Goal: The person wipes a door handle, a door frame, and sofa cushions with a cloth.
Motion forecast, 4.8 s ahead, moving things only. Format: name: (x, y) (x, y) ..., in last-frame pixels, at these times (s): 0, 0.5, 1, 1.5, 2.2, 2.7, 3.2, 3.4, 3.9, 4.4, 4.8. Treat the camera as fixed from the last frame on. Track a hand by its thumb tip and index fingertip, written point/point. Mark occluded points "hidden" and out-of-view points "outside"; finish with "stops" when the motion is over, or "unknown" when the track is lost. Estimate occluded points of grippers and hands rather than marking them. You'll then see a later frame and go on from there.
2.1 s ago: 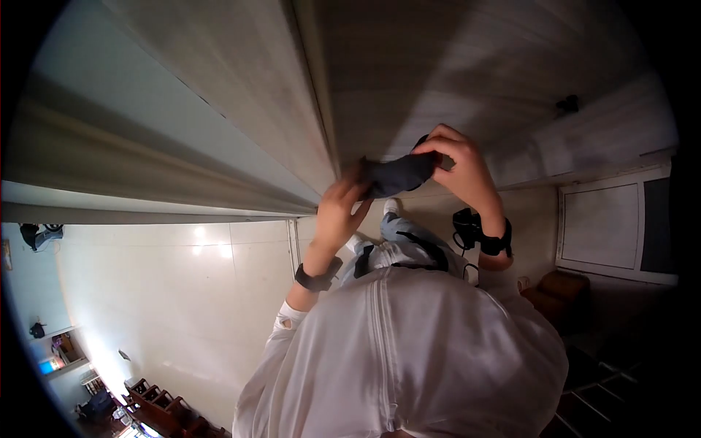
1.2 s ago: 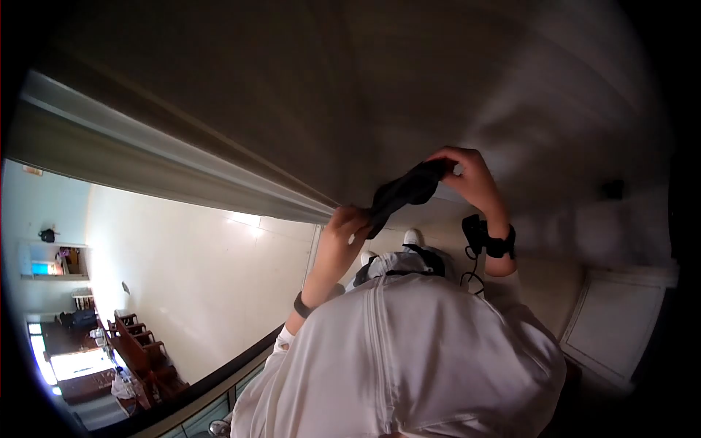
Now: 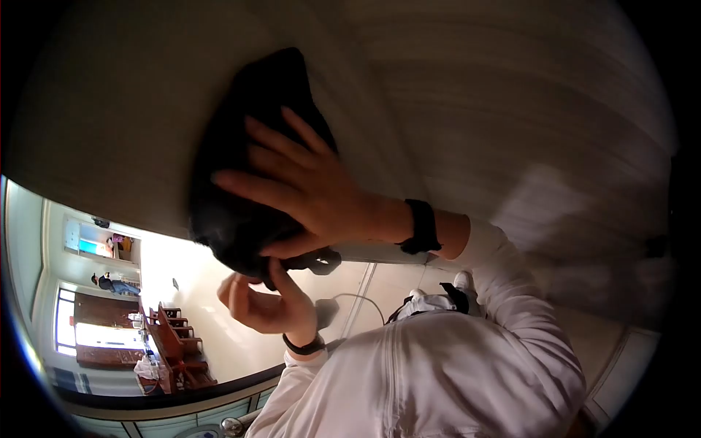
dark gray cloth: (257, 164) (402, 216) (400, 245) (406, 291) (413, 316) (341, 362) (354, 384) (329, 398) (249, 364) (275, 359) (270, 362)
left hand: (272, 258)/(239, 274) (389, 293)/(392, 287) (387, 306)/(390, 306) (347, 316)/(347, 320) (374, 314)/(368, 315) (337, 368)/(327, 362) (333, 377)/(335, 373) (304, 386)/(298, 386) (275, 358)/(261, 359) (292, 372)/(282, 368) (297, 379)/(287, 379)
right hand: (268, 253)/(224, 180) (389, 241)/(407, 195) (399, 247)/(412, 216) (394, 291)/(420, 271) (369, 313)/(358, 311) (308, 356)/(283, 352) (338, 369)/(341, 385) (319, 378)/(323, 408) (224, 360)/(201, 362) (254, 364)/(234, 358) (248, 369)/(232, 365)

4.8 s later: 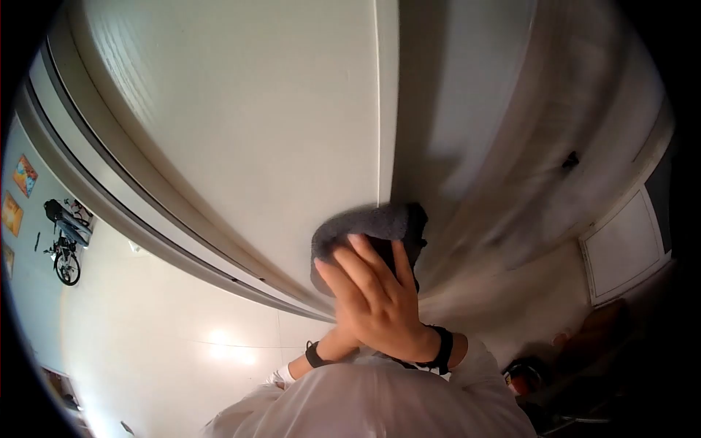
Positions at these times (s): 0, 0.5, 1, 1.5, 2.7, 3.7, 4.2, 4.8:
dark gray cloth: (367, 232) (359, 241) (260, 265) (322, 300) (77, 176) (174, 226) (287, 292) (300, 310)
left hand: (389, 287)/(385, 278) (330, 313)/(325, 315) (242, 308)/(227, 307) (284, 329)/(283, 326) (103, 175)/(96, 173) (192, 269)/(186, 276) (257, 303)/(258, 305) (277, 309)/(279, 309)
right hand: (337, 281)/(322, 261) (309, 271)/(326, 238) (229, 276)/(282, 252) (335, 296)/(360, 284) unknown

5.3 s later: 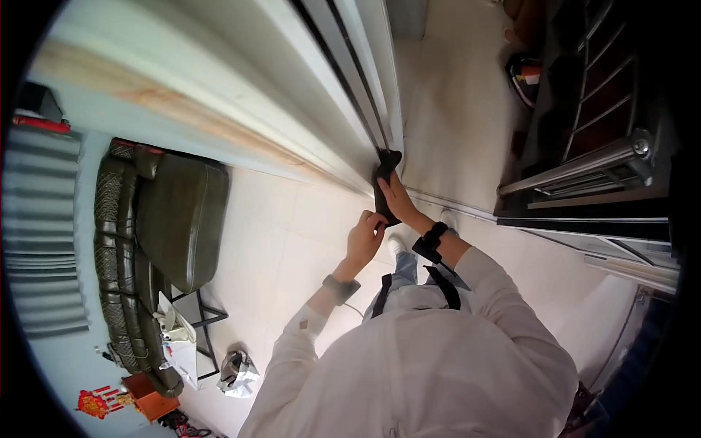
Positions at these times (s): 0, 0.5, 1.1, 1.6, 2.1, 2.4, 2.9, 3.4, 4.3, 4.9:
dark gray cloth: (383, 184) (349, 157) (347, 172) (330, 162) (192, 52) (348, 155) (181, 136) (319, 163) (322, 184) (315, 179)
left hand: (382, 224)/(383, 221) (352, 228)/(356, 227) (362, 250)/(372, 248) (331, 235)/(339, 230) (199, 130)/(194, 131) (316, 187)/(311, 188) (202, 143)/(193, 142) (311, 175)/(310, 172) (313, 204)/(314, 199) (302, 201)/(302, 197)
right hand: (381, 182)/(385, 161) (345, 168)/(349, 121) (344, 183)/(347, 132) (325, 170)/(317, 130) (153, 76)/(93, 2) (349, 164)/(357, 137) (169, 112)/(90, 72) (308, 177)/(291, 153) (327, 197)/(304, 181) (313, 196)/(292, 184)

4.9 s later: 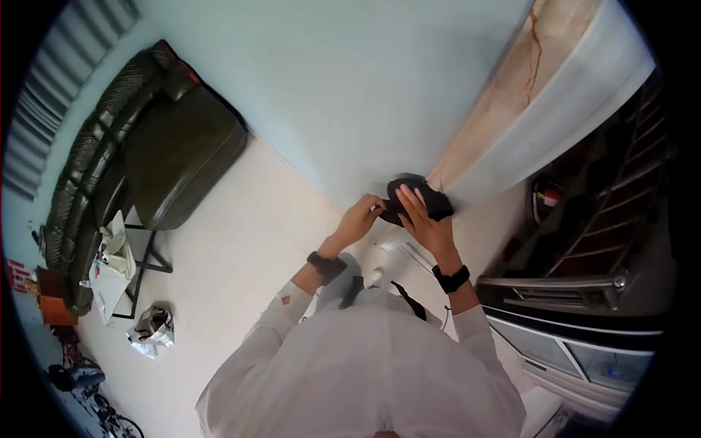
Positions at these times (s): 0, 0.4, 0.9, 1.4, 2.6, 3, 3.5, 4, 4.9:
dark gray cloth: (412, 199) (400, 193) (298, 158) (217, 181) (163, 118) (171, 116) (184, 118) (171, 116) (183, 149)
left hand: (379, 210)/(381, 207) (357, 194)/(360, 192) (270, 177)/(273, 175) (216, 166)/(220, 163) (162, 117)/(164, 116) (160, 115)/(163, 113) (177, 129)/(179, 128) (166, 128)/(167, 128) (180, 156)/(180, 157)
right hand: (406, 213)/(401, 193) (391, 200)/(400, 179) (305, 161)/(316, 138) (241, 169)/(233, 158) (170, 121)/(162, 120) (181, 121)/(181, 119) (192, 107)/(190, 107) (179, 106)/(178, 105) (188, 145)/(187, 143)

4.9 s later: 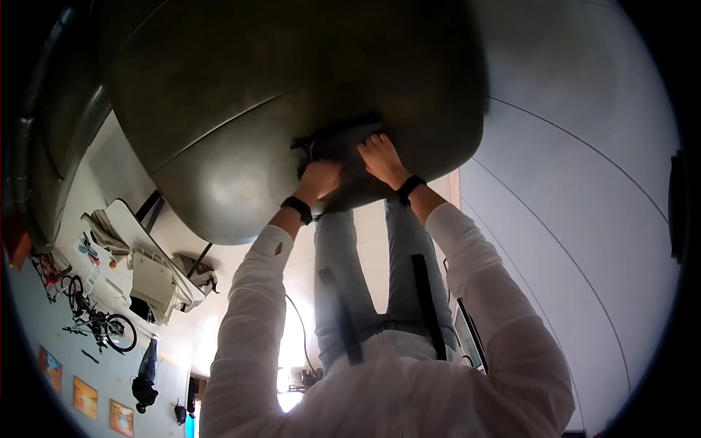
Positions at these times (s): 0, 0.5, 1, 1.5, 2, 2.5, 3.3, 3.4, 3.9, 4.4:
dark gray cloth: (340, 145) (345, 108) (345, 130) (365, 194) (312, 51) (328, 100) (384, 204) (389, 206) (376, 212) (301, 247)
left hand: (336, 176)/(332, 171) (341, 96)/(332, 91) (353, 169)/(343, 166) (370, 215)/(368, 211) (292, 67)/(281, 59) (330, 138)/(323, 137) (379, 225)/(376, 221) (384, 228)/(381, 224) (363, 224)/(360, 219) (294, 247)/(290, 240)
right hand: (368, 159)/(366, 153) (367, 103)/(368, 95) (370, 141)/(370, 140) (384, 201)/(381, 193) (345, 64)/(330, 24) (350, 117)/(344, 110) (400, 219)/(398, 212) (405, 221)/(404, 213) (385, 217)/(388, 209) (312, 258)/(317, 248)

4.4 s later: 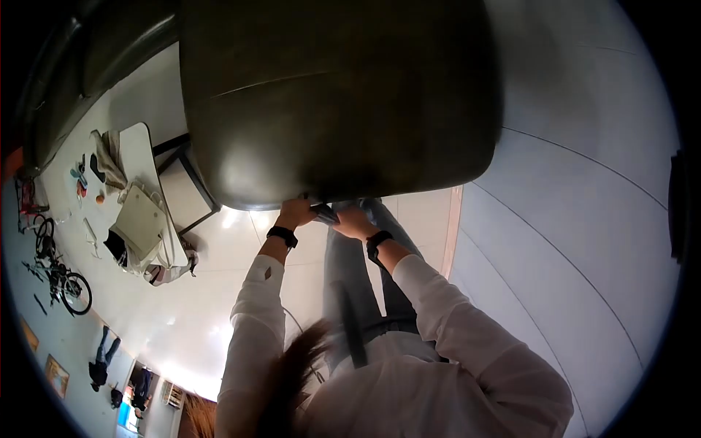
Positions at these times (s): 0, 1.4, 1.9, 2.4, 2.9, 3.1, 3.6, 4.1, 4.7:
dark gray cloth: (324, 212) (252, 100) (209, 118) (234, 172) (297, 154) (309, 171) (258, 203) (260, 234) (318, 113)
left hand: (316, 212)/(311, 206) (245, 128)/(245, 125) (206, 146)/(205, 140) (236, 198)/(236, 188) (287, 180)/(285, 181) (296, 193)/(296, 191) (247, 217)/(246, 216) (253, 245)/(252, 245) (311, 148)/(304, 144)
right hand: (335, 222)/(340, 215) (271, 114)/(269, 100) (220, 121)/(220, 116) (243, 177)/(244, 175) (310, 170)/(309, 160) (319, 186)/(322, 175) (268, 214)/(267, 207) (267, 241)/(267, 240) (347, 133)/(342, 116)

